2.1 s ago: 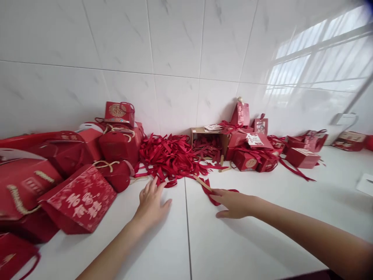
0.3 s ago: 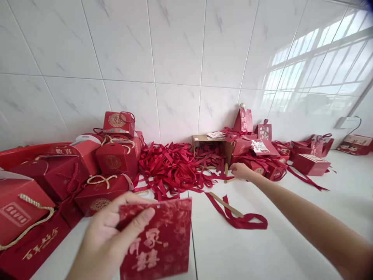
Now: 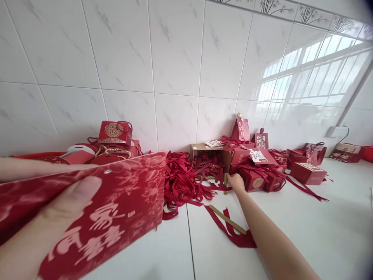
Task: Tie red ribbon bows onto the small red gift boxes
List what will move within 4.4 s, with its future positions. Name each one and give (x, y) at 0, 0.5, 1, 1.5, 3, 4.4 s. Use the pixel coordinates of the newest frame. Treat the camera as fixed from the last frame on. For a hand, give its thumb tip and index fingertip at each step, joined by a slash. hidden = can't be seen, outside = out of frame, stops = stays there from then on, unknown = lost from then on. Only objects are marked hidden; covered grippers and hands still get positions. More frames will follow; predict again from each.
red floral patterned gift box: (162, 249) (170, 228) (176, 213) (189, 205) (174, 228) (172, 189)
tan leather handle strap: (226, 181) (222, 168) (216, 196) (208, 240) hidden (178, 206)
right hand: (226, 177)/(228, 176) (222, 159)/(222, 159) (210, 166)/(205, 160) (206, 194)/(196, 181) outside (193, 196)/(194, 196)

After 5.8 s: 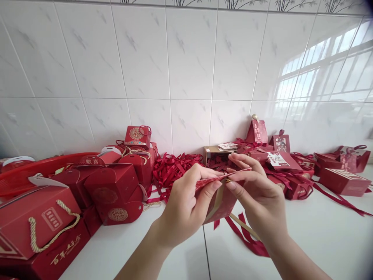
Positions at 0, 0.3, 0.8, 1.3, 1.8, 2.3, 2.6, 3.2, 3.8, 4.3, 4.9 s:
red floral patterned gift box: (217, 199) (219, 191) (231, 187) (216, 194) (220, 191) (222, 189) (224, 188) (232, 185) (228, 188) (218, 182) (214, 227)
tan leather handle strap: (217, 201) (225, 194) (205, 178) (200, 207) (205, 202) (214, 223) (217, 217) (220, 230) (221, 226) (224, 200) (213, 184)
left hand: (217, 184)/(221, 181) (236, 202)/(222, 181) (192, 183)/(189, 192) (201, 189)/(212, 184) (219, 195)/(226, 192) (229, 214)/(229, 204) (221, 209)/(238, 197) (227, 212)/(238, 213) (226, 213)/(227, 180) (210, 190)/(223, 169) (214, 194)/(206, 158)
right hand: (229, 182)/(233, 176) (232, 179)/(243, 172) (235, 176)/(247, 170) (225, 209)/(234, 202) (229, 206)/(240, 200) (233, 206)/(247, 204) (236, 203)/(254, 202) (243, 208)/(264, 217) (241, 209)/(261, 217) (232, 189)/(222, 187) (221, 205)/(224, 200)

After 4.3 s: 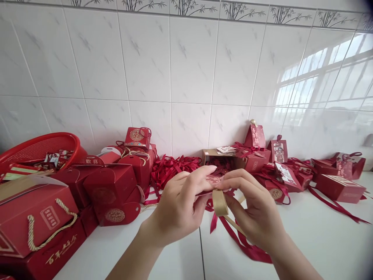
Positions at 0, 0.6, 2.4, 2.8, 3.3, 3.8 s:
red floral patterned gift box: (214, 185) (210, 227) (285, 178) stops
tan leather handle strap: (220, 202) (209, 187) (301, 186) stops
small red box with gold lettering: (111, 185) (111, 185) (115, 185) (118, 183) (153, 184) (192, 242)
left hand: (206, 192)/(218, 172) (210, 196)/(203, 161) (128, 173)/(106, 166) (131, 176)/(105, 165) (155, 179)/(141, 155) (177, 201)/(174, 175)
right hand: (227, 191)/(218, 189) (216, 207)/(220, 203) (241, 170)/(236, 170) (231, 181)/(235, 187) (224, 228)/(226, 220) unknown

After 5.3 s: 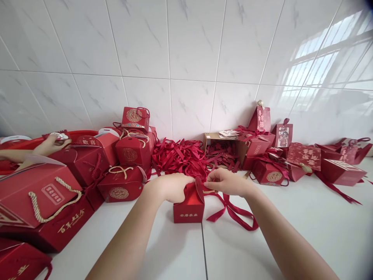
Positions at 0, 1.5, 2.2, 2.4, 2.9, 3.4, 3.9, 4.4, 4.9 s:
small red box with gold lettering: (189, 204) (187, 202) (190, 191) (196, 196) (208, 196) stops
red satin ribbon: (234, 212) (217, 211) (236, 167) (246, 165) (221, 192) (221, 199) (220, 199) (218, 198) (220, 187)
left hand: (179, 199)/(194, 191) (186, 199)/(182, 189) (180, 179)/(185, 180) (186, 185)/(190, 186) (198, 184)/(202, 177) (197, 187)/(200, 180) (199, 189)/(199, 181) (195, 179)/(197, 181) (185, 168)/(186, 170)
right hand: (206, 185)/(213, 190) (210, 168)/(210, 169) (295, 137)/(295, 141) (314, 135)/(322, 129) (208, 168)/(209, 165) (207, 178)/(207, 176) (204, 176)/(207, 176) (206, 178)/(206, 178) (214, 168)/(211, 169)

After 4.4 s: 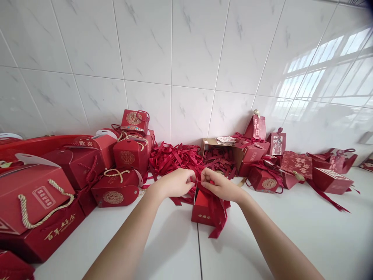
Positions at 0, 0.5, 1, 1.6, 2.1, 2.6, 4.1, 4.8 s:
red satin ribbon: (217, 204) (219, 193) (214, 190) (216, 183) (218, 185) (226, 180) (219, 168) (218, 167)
left hand: (194, 185)/(195, 187) (184, 173)/(185, 175) (183, 180)/(183, 175) (181, 170)/(175, 172) (175, 188)/(166, 188) (180, 152)/(174, 161) (187, 149)/(183, 145) (183, 142)/(182, 146)
right hand: (204, 183)/(204, 183) (212, 174)/(210, 174) (221, 196)/(223, 196) (227, 183)/(238, 188) (228, 189)/(248, 188) (243, 156)/(237, 167) (239, 152)/(227, 145) (238, 154)/(227, 145)

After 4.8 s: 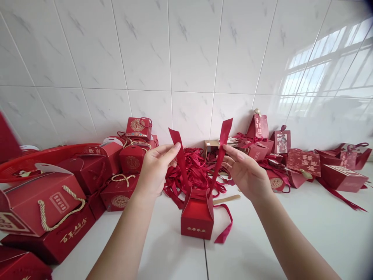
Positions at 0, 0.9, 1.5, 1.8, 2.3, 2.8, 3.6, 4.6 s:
red satin ribbon: (217, 168) (213, 165) (216, 166) (206, 154) (207, 166) (209, 169) (202, 177) (202, 173)
left hand: (182, 146)/(182, 150) (180, 143)/(180, 147) (180, 142)/(181, 147) (195, 154)/(196, 157) (209, 168)/(204, 158) (210, 171)/(203, 172) (199, 171)/(198, 161) (198, 158)/(200, 152)
right hand: (236, 155)/(225, 147) (230, 158)/(219, 149) (232, 155)/(225, 146) (221, 158)/(220, 152) (212, 171)/(210, 169) (210, 171)/(205, 172) (214, 175)/(202, 178) (216, 174)/(207, 173)

